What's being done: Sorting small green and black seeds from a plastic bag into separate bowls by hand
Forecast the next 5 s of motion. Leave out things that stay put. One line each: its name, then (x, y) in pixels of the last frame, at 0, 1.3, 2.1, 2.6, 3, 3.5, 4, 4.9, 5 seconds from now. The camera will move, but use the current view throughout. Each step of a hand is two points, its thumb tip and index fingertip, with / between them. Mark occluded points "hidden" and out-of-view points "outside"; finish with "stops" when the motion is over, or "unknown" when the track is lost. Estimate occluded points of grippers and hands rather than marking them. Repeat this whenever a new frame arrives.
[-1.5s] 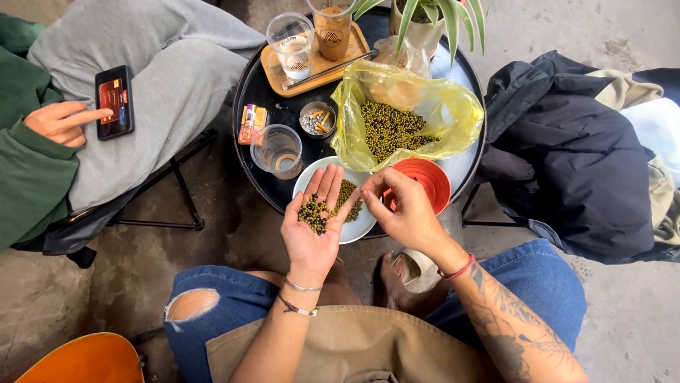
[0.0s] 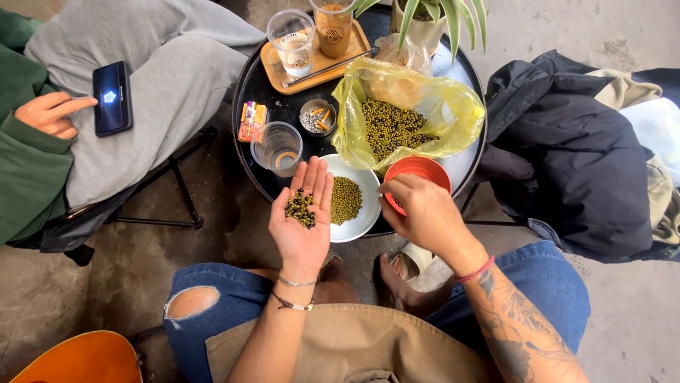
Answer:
left hand: (287, 189)/(302, 163) (301, 195)/(319, 171) (296, 192)/(314, 168) (289, 190)/(306, 165) (286, 188)/(303, 163) (282, 188)/(298, 163) stops
right hand: (382, 205)/(381, 196) (317, 228)/(315, 221) (361, 180)/(356, 174) (400, 165)/(396, 157) (409, 166)/(404, 161) (413, 167)/(407, 162) (422, 163)/(415, 158) (432, 156)/(426, 152) (432, 156)/(426, 152)

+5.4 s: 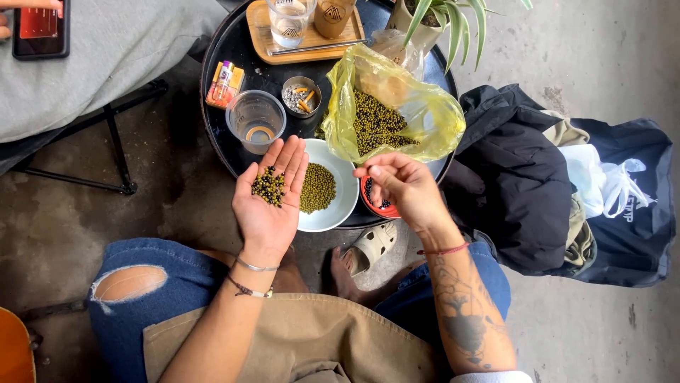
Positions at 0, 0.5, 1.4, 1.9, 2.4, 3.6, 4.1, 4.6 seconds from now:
right hand: (375, 167)/(368, 160) (376, 160)/(371, 156) (423, 151)/(416, 149) (420, 153)/(412, 156) (372, 169)/(363, 173) (344, 190)/(334, 168) (299, 203)/(297, 193) (297, 199)/(302, 198)

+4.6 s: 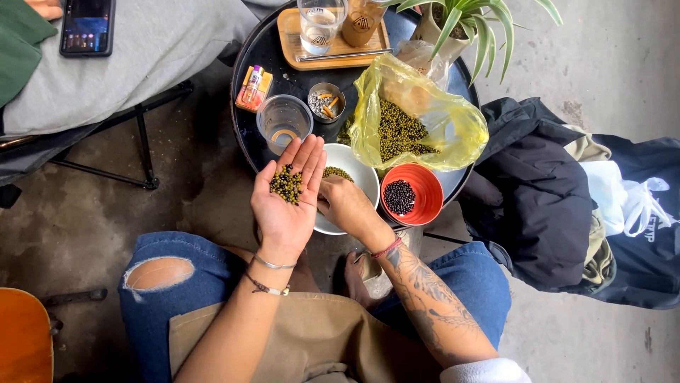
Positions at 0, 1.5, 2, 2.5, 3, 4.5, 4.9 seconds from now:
handful of mixed green and black seeds: (286, 184) (285, 185) (296, 188) (311, 192) stops
left hand: (275, 163)/(298, 139) (275, 164)/(294, 142) (287, 166)/(309, 144) (304, 171)/(328, 149) stops
right hand: (318, 201)/(323, 201) (373, 198)/(372, 189) (347, 208)/(356, 202) (327, 209)/(339, 210) (340, 204)/(346, 204) (335, 210)/(336, 201) (338, 202)/(338, 198)

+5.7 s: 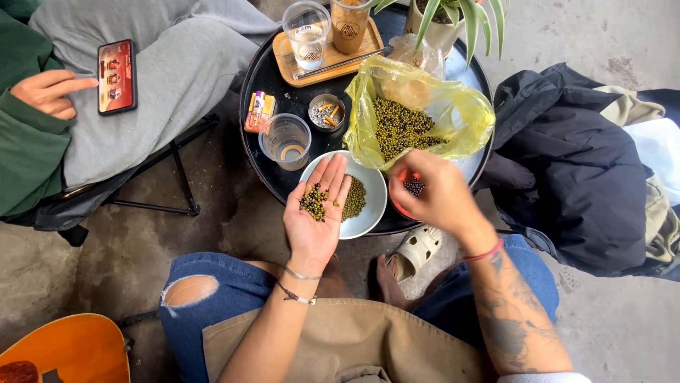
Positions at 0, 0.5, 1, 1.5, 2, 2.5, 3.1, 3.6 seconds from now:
right hand: (389, 182)/(393, 179) (387, 189)/(389, 187) (338, 203)/(332, 197) (338, 209)/(332, 205) (343, 203)/(335, 198) (339, 208)/(336, 203) (339, 211)/(342, 208) (369, 206)/(375, 201)

